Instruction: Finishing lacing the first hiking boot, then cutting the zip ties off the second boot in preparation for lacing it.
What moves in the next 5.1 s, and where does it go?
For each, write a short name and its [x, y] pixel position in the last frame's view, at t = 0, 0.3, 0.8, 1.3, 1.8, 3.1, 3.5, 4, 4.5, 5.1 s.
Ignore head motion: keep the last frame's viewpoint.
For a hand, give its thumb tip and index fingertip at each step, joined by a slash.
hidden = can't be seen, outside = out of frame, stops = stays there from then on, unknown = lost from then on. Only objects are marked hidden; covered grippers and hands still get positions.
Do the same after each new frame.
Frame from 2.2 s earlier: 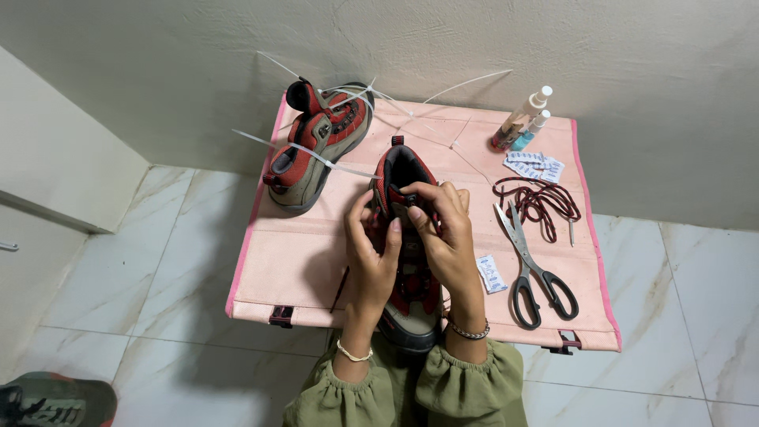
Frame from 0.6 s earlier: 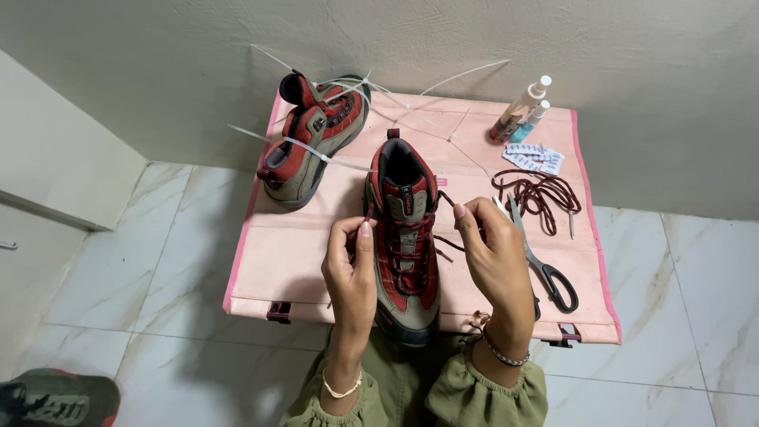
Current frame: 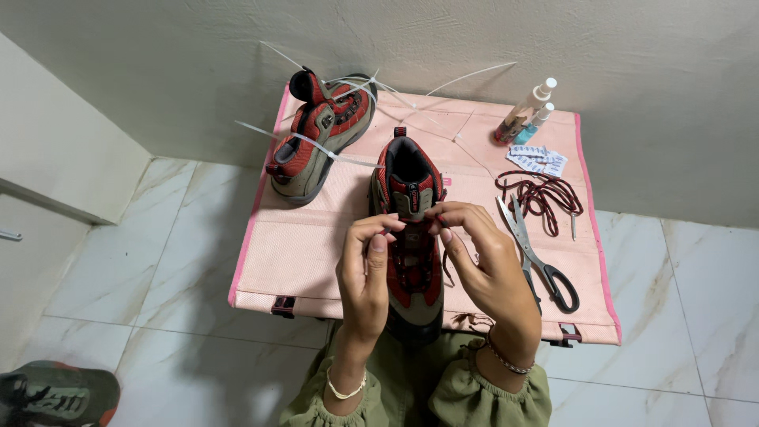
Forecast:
maroon lace threaded in boot: [413, 231] [421, 236] [415, 248] [404, 228] [424, 230] [411, 210] stops
left hand: [377, 245]/[396, 238] [406, 253]/[409, 254] [416, 272]/[414, 268] [353, 230]/[352, 201] [420, 258]/[428, 245] [331, 238]/[339, 230] [384, 225]/[375, 201] [403, 221]/[387, 221] [396, 220]/[389, 224] [376, 220]/[383, 225]
right hand: [444, 236]/[434, 240] [456, 241]/[432, 225] [433, 257]/[404, 243] [439, 259]/[427, 266] [457, 231]/[461, 217] [495, 214]/[488, 207] [451, 219]/[449, 199] [442, 229]/[445, 226] [440, 212]/[439, 203] [454, 214]/[455, 219]

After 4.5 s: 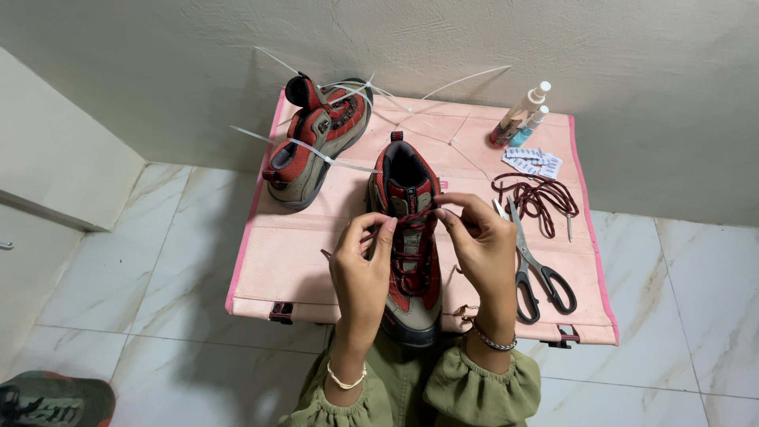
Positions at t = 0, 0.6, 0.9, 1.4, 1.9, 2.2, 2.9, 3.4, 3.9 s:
maroon lace threaded in boot: [413, 218] [411, 217] [412, 217] [413, 223] [427, 219] [430, 223] [422, 231] [413, 226] [420, 229]
left hand: [395, 225]/[388, 229] [376, 225]/[382, 230] [374, 223]/[382, 230] [362, 218]/[384, 223] [414, 225]/[434, 222] [427, 238]/[442, 233] [425, 240]/[416, 231] [413, 232]/[400, 236] [418, 233]/[407, 239]
right hand: [440, 217]/[438, 208] [454, 219]/[455, 223] [468, 204]/[464, 222] [471, 208]/[456, 213] [447, 218]/[442, 199] [440, 223]/[431, 216] [437, 232]/[425, 229] [415, 256]/[420, 234] [416, 246]/[427, 230]

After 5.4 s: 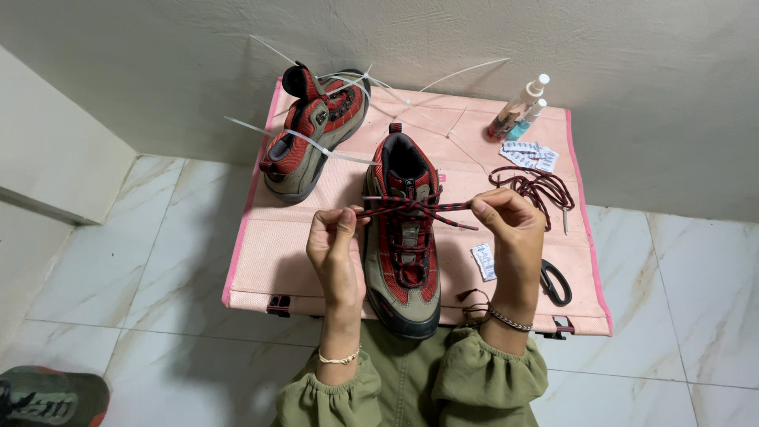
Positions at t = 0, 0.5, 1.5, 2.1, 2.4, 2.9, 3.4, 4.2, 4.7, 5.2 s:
maroon lace threaded in boot: [409, 208] [413, 208] [425, 206] [422, 210] [425, 209] [416, 203] [421, 208] stops
left hand: [350, 218]/[348, 224] [382, 225]/[386, 239] [422, 222]/[443, 215] [423, 220]/[418, 218] [427, 220]/[424, 222] [413, 214]/[408, 217] [413, 215]/[406, 216] [412, 210]/[404, 217] [403, 211]/[399, 219] [375, 207]/[377, 210]
right hand: [474, 209]/[478, 212] [456, 220]/[460, 215] [437, 213]/[435, 205] [439, 213]/[430, 212] [432, 204]/[442, 197] [420, 215]/[424, 212] [429, 224]/[423, 223] [416, 226]/[433, 232] [428, 224]/[434, 237] [457, 226]/[466, 237]

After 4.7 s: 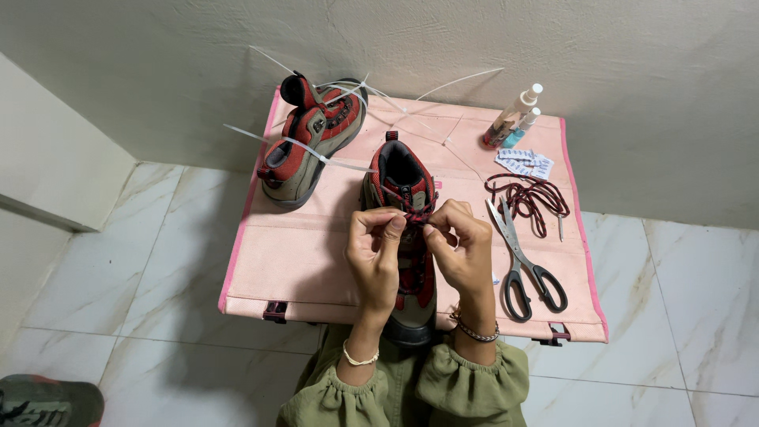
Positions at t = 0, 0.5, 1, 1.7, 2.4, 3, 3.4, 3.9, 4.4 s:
red and grey hiking boot: [402, 240] [402, 240] [402, 243] [392, 225] [367, 255] [358, 259] [360, 255] [361, 257] [368, 263]
maroon lace threaded in boot: [416, 217] [415, 220] [368, 254] stops
left hand: [399, 221]/[395, 228] [372, 216]/[373, 219] [399, 240]/[368, 219] [437, 232]/[368, 197] [399, 287]/[397, 220] [435, 280]/[375, 232] [442, 285]/[377, 227] [437, 310]/[371, 218] [430, 299]/[373, 234]
right hand: [424, 233]/[430, 246] [452, 234]/[462, 246] [469, 204]/[454, 190] [452, 236]/[437, 200] [458, 221]/[433, 205] [443, 227]/[424, 218] [443, 225]/[424, 211] [469, 257]/[448, 220] [487, 223]/[477, 206]

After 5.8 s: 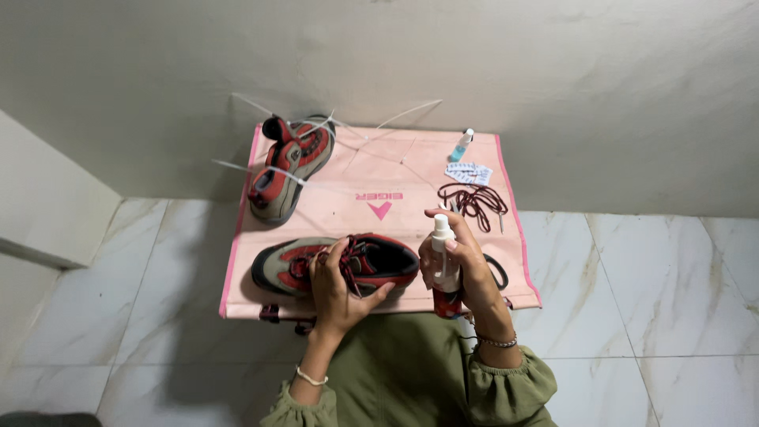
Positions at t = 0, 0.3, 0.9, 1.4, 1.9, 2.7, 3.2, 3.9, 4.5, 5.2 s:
red and grey hiking boot: [336, 266] [332, 277] [332, 282] [334, 278] [339, 265] [342, 255] [339, 255] [339, 261] [336, 264] [334, 267]
tall spray bottle with red base: [445, 267] [436, 314] [428, 294] [438, 288] [447, 231] [441, 121] [439, 129] stops
small white sachet: [480, 176] [480, 176] [480, 176] [480, 176] [480, 176] [480, 176] [479, 171] [476, 164] [460, 175] [401, 232]
left hand: [391, 293]/[347, 250] [396, 311]/[351, 275] [396, 313]/[353, 280] [395, 305]/[351, 271] [395, 290]/[347, 253] [395, 279]/[348, 247] [392, 281]/[346, 248] [393, 284]/[346, 252] stops
right hand: [450, 248]/[431, 217] [413, 318]/[409, 284] [416, 300]/[412, 277] [429, 299]/[431, 274] [447, 219]/[449, 204] [436, 113]/[446, 102] [485, 139]/[491, 124] [474, 176]/[486, 173] [466, 193]/[478, 176] [415, 253]/[409, 246]

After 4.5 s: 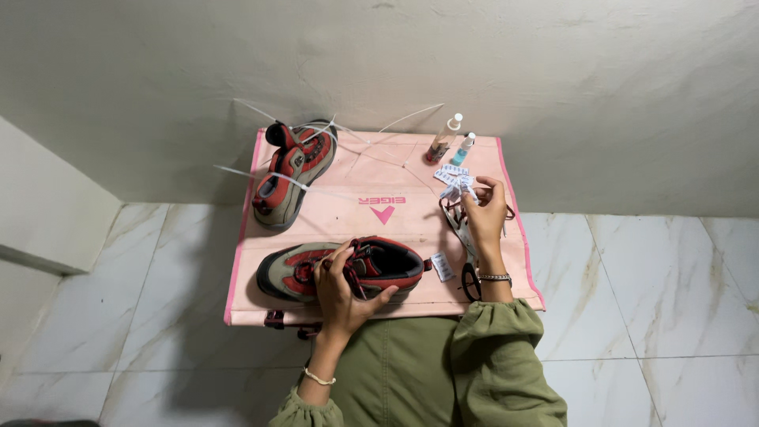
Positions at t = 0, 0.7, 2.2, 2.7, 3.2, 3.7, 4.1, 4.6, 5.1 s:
red and grey hiking boot: [342, 270] [340, 273] [342, 271] [343, 271] [344, 269] [340, 270] [340, 273] [372, 262] [403, 205]
small white sachet: [442, 266] hidden [433, 267] [467, 222] [450, 215] [450, 215] [450, 215] [450, 215] hidden
small white sachet: [464, 185] [407, 241] hidden hidden hidden hidden hidden hidden hidden
small white sachet: [452, 191] hidden [476, 203] [477, 202] [481, 189] [480, 181] stops
left hand: [397, 295]/[352, 257] [396, 297]/[353, 258] [398, 297]/[354, 259] [398, 297]/[354, 260] [396, 293]/[352, 257] [397, 294]/[345, 255] [398, 304]/[334, 292] [421, 317]/[361, 280] [418, 223]/[397, 182]
right hand: [469, 204]/[481, 187] [421, 262]/[415, 255] [430, 282]/[442, 276] [478, 222]/[474, 217] [477, 197]/[479, 202] [466, 200]/[477, 183] [396, 278]/[379, 250] [426, 298]/[430, 282] [437, 229]/[441, 226]

